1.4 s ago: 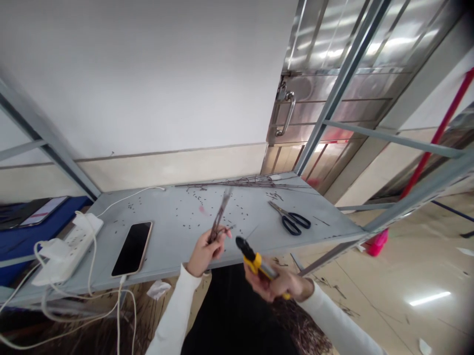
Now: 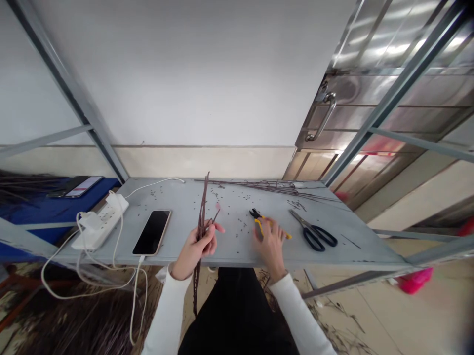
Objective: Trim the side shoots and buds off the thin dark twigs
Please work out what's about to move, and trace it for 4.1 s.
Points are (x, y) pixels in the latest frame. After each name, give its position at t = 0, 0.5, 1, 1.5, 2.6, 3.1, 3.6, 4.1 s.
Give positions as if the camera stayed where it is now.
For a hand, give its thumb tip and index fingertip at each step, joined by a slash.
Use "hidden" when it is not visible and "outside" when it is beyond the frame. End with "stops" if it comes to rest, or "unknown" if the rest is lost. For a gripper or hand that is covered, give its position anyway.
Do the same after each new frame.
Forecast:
thin dark branching twigs: (201, 235) (206, 233) (211, 229) (220, 230) (240, 199) (238, 208) (233, 220) (228, 234)
left hand: (217, 225)/(222, 232) (221, 222)/(227, 230) (228, 222)/(235, 230) (239, 221)/(248, 232) (203, 232)/(206, 224) (217, 241)/(213, 229) (222, 248)/(220, 238) (220, 253)/(220, 252)
right hand: (255, 233)/(256, 226) (228, 304)/(221, 306) (298, 301)/(291, 295) (223, 287)/(220, 267) (240, 193)/(237, 197) (251, 190)/(256, 185) (231, 226)/(226, 223) (232, 238)/(227, 235)

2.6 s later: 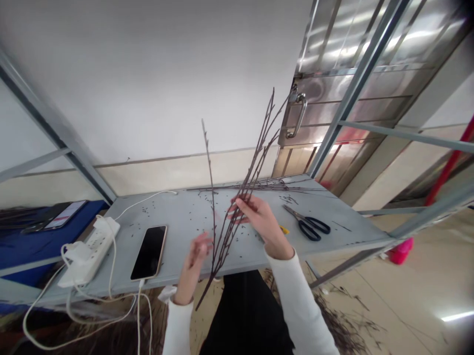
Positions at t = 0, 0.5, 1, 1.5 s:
thin dark branching twigs: (236, 205) (235, 213) (231, 226) (229, 242)
left hand: (204, 244)/(206, 235) (219, 251)/(214, 238) (226, 257)/(222, 247) (224, 263)/(224, 262)
right hand: (235, 200)/(233, 204) (245, 194)/(249, 188) (231, 233)/(226, 230) (233, 245)/(228, 243)

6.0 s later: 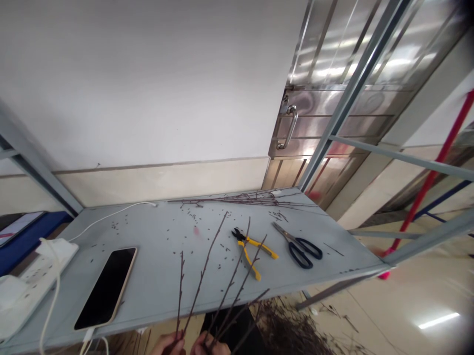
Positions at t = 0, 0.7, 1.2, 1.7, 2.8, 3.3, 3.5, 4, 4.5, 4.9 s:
dark-handled scissors: (298, 246) (298, 246) (298, 246) (296, 245) (298, 298) (278, 296) (274, 268) (252, 214) (243, 219) (244, 222)
thin dark branching twigs: hidden (214, 286) (211, 277) (209, 281) (196, 271) (194, 279) (198, 263) (206, 249) (219, 269) (222, 278)

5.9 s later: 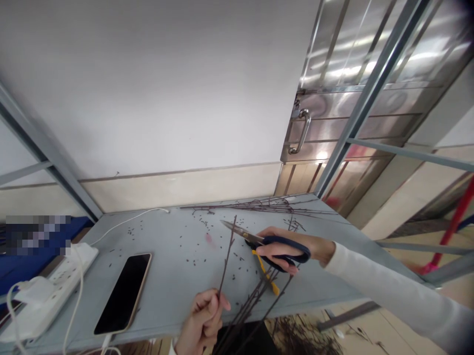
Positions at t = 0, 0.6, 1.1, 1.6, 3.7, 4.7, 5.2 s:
dark-handled scissors: (267, 245) (313, 257) (296, 291) (251, 275) (304, 231) (298, 254) (295, 260)
thin dark branching twigs: (240, 306) (235, 308) (223, 283) (215, 286) hidden hidden hidden
left hand: (217, 296)/(224, 309) (211, 283)/(219, 291) (211, 241)/(218, 246) (223, 253)/(216, 246) unknown
right hand: (256, 250)/(285, 264) (296, 258)/(312, 265) (275, 286)/(284, 294) (235, 280)/(247, 282) (309, 209)/(295, 252) (294, 237)/(293, 280) (291, 247)/(295, 289)

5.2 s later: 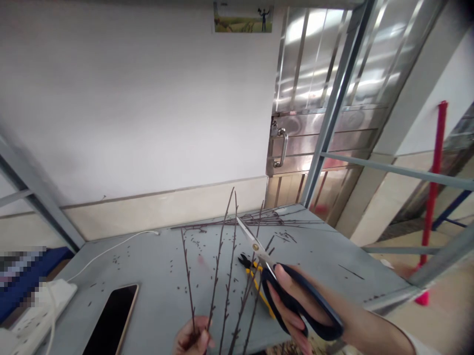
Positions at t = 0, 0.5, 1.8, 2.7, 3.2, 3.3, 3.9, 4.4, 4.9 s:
dark-handled scissors: (278, 279) (274, 295) (278, 268) (287, 250) (287, 290) (287, 292) (277, 336) outside (242, 353)
thin dark branching twigs: hidden (222, 302) (219, 294) (218, 299) (221, 297) (221, 298) (222, 290) (224, 292) (220, 287)
right hand: (273, 266)/(282, 310) (269, 285)/(271, 323) (278, 275)/(292, 271) (281, 256)/(301, 258) (273, 295)/(292, 298) (272, 300)/(290, 302) (277, 324)/outside (242, 325)/outside (227, 334)/outside

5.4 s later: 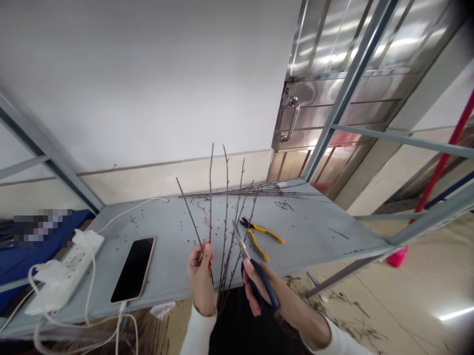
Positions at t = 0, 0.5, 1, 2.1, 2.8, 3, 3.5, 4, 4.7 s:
dark-handled scissors: (251, 266) (262, 258) (252, 251) (244, 222) (252, 229) (251, 235) (254, 222) (257, 206) (260, 209)
thin dark branching twigs: (222, 242) (226, 246) (227, 249) (220, 235) (225, 238) (227, 240) (222, 233) (225, 225) (226, 229)
left hand: (209, 244)/(209, 247) (220, 243)/(220, 239) (227, 250)/(223, 246) (219, 237)/(217, 236) (224, 246)/(212, 253) (224, 250)/(212, 259) (221, 242)/(213, 246) (223, 238)/(220, 229) (227, 238)/(218, 239)
right hand: (244, 258)/(243, 283) (249, 257)/(256, 271) (236, 250)/(245, 254) (227, 222)/(237, 225) (237, 228)/(244, 232) (237, 233)/(243, 239) (239, 220)/(246, 225) (241, 205)/(248, 209) (246, 208)/(251, 213)

